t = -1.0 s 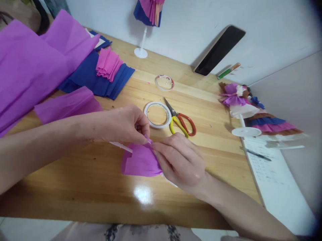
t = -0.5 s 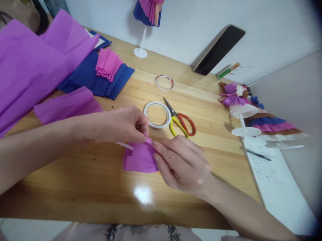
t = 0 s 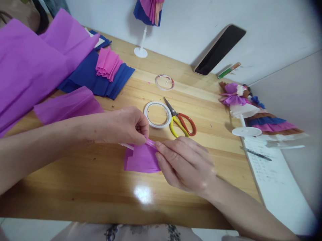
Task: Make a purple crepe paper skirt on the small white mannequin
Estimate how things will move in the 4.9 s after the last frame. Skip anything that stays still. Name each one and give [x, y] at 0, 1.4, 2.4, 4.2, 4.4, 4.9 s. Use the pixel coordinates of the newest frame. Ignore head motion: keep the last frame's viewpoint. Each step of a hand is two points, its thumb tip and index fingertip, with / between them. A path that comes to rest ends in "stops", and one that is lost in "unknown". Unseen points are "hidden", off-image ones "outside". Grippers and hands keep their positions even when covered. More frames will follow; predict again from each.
left hand: [139, 146]/[139, 148] [142, 142]/[140, 146] [144, 138]/[143, 118] [139, 144]/[138, 121] [137, 146]/[137, 123] [140, 143]/[147, 143]
right hand: [156, 154]/[152, 151] [153, 146]/[154, 154] [157, 142]/[157, 153] [152, 142]/[149, 151] stops

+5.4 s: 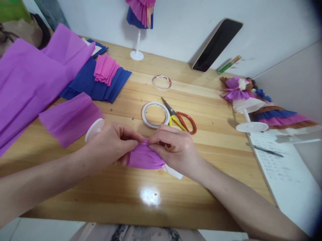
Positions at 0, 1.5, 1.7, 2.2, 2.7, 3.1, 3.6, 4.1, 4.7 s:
left hand: [136, 146]/[142, 148] [137, 144]/[142, 147] [137, 145]/[142, 147] [139, 147]/[141, 137] [143, 155]/[143, 138] [142, 155]/[146, 139] [144, 156]/[148, 141] [143, 157]/[148, 142] [143, 155]/[147, 140]
right hand: [148, 144]/[145, 151] [154, 149]/[148, 157] [156, 148]/[149, 154] [158, 148]/[151, 152] [158, 146]/[158, 154] [157, 146]/[153, 154] [154, 145]/[152, 153] [155, 144]/[151, 152] [157, 149]/[145, 152]

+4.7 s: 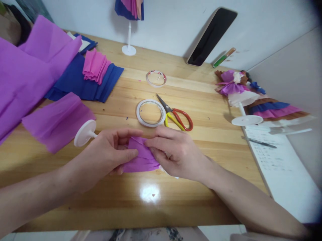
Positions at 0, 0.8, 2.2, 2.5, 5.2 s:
small white mannequin with purple crepe paper skirt: [141, 155] [141, 154] [141, 157] [138, 154] [133, 147]
right hand: [152, 149]/[140, 153] [151, 151]/[135, 148] [157, 142]/[147, 147] [166, 179]/[162, 159] [163, 167]/[139, 150]

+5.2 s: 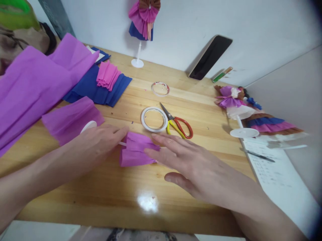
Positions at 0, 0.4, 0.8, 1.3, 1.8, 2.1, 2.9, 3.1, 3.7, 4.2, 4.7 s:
small white mannequin with purple crepe paper skirt: [138, 149] [138, 150] [143, 150] [140, 150] [140, 150] [140, 150] [143, 151] [143, 151] [138, 151] [135, 152] [154, 129]
scissors with red and yellow handles: [173, 120] [173, 120] [173, 120] [173, 120] [173, 120] [173, 120] [173, 120] [173, 120] [173, 120] [173, 120] [181, 135]
right hand: [164, 170]/[143, 152] [162, 161]/[149, 150] [158, 160]/[151, 153] [158, 162]/[151, 152] [159, 161]/[150, 153] [158, 161]/[150, 154] [157, 161]/[148, 156] [158, 162]/[149, 156] [159, 162]/[150, 155] [162, 161]/[151, 146] [175, 127]/[176, 132]

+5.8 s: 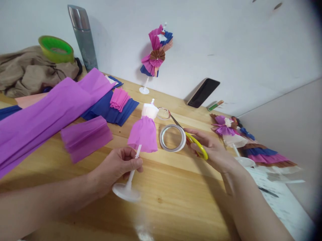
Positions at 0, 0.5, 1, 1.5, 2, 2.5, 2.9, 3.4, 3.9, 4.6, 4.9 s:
small white mannequin with purple crepe paper skirt: [143, 135] [130, 120] [141, 126] [145, 137] [147, 142] [148, 142] [148, 144] [147, 145] [146, 144] stops
scissors with red and yellow handles: [187, 135] [176, 148] [185, 152] [186, 176] [180, 176] [177, 175] [175, 175] [177, 175] [179, 176] [177, 175] [177, 174]
white tape roll: [173, 138] [165, 145] [157, 150] [149, 162] stops
left hand: [145, 164]/[132, 166] [145, 145]/[147, 150] [157, 157]/[147, 160] [158, 176]/[139, 174] [154, 184]/[141, 181] [155, 177]/[146, 179] [154, 180]/[141, 181] [152, 181]/[140, 177] [150, 181]/[136, 179] stops
right hand: [184, 147]/[179, 135] [171, 161]/[168, 148] [188, 176]/[175, 155] [200, 212]/[167, 181] [195, 203]/[166, 181] [199, 196]/[160, 182] [176, 191]/[159, 181] [180, 202]/[163, 181] [177, 200]/[167, 182] [174, 196]/[170, 183] [173, 197]/[169, 184]

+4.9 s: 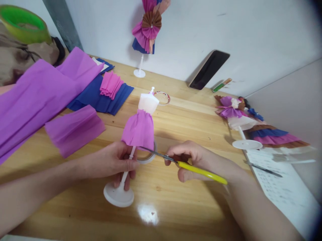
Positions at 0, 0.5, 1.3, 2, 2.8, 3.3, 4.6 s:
scissors with red and yellow handles: [176, 162] [181, 169] [180, 162] [172, 164] [171, 167] [174, 165] [180, 167]
left hand: [144, 173]/[130, 171] [144, 168]/[136, 174] [144, 167]/[137, 187] [138, 161]/[132, 177] [144, 162]/[140, 183] [146, 165]/[140, 186] [145, 167]/[136, 178]
right hand: [170, 189]/[167, 173] [197, 210]/[171, 179] [198, 185]/[163, 173] [187, 179]/[152, 176] [184, 185]/[155, 180] [189, 186]/[158, 177] [192, 191]/[162, 178]

